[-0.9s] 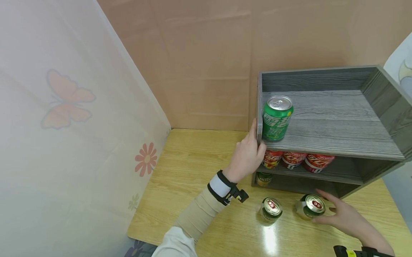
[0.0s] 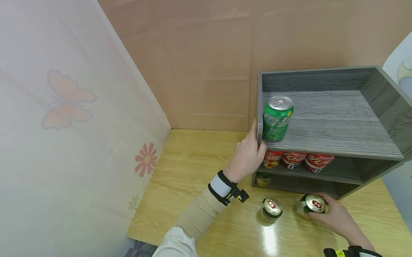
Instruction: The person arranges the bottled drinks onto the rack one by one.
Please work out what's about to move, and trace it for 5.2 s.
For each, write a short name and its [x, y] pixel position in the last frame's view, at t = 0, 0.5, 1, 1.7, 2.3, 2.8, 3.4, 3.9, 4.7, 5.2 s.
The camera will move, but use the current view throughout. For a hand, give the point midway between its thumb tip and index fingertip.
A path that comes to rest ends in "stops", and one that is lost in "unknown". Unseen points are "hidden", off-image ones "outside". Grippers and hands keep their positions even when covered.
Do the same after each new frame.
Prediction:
green and yellow can with gold lid: [311, 206] [312, 205] [311, 205] [309, 196] [300, 187] [291, 183] [286, 181] [284, 180] stops
right hand: [316, 205] [316, 205] [320, 205] [318, 197] [311, 189] [302, 184] [292, 178] [290, 175] [301, 185] [296, 197]

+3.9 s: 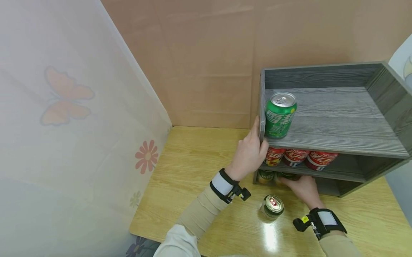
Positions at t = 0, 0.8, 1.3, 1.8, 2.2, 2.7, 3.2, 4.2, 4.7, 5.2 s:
green and yellow can with gold lid: [272, 207] [272, 207] [272, 207] [272, 207] [272, 207] [272, 207] [274, 207] [295, 198] [308, 191] [310, 187]
right hand: [291, 173] [303, 183] [298, 195] [284, 204] [276, 208] [273, 207] [274, 207] [298, 200] [314, 193] [317, 189]

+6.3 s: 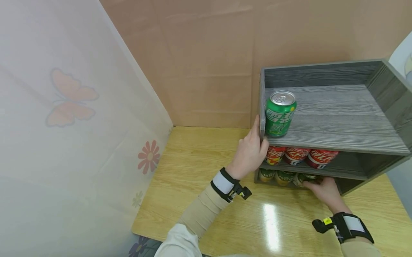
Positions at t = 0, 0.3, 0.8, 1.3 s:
right hand: [315, 177] [315, 175] [314, 176] [323, 186]

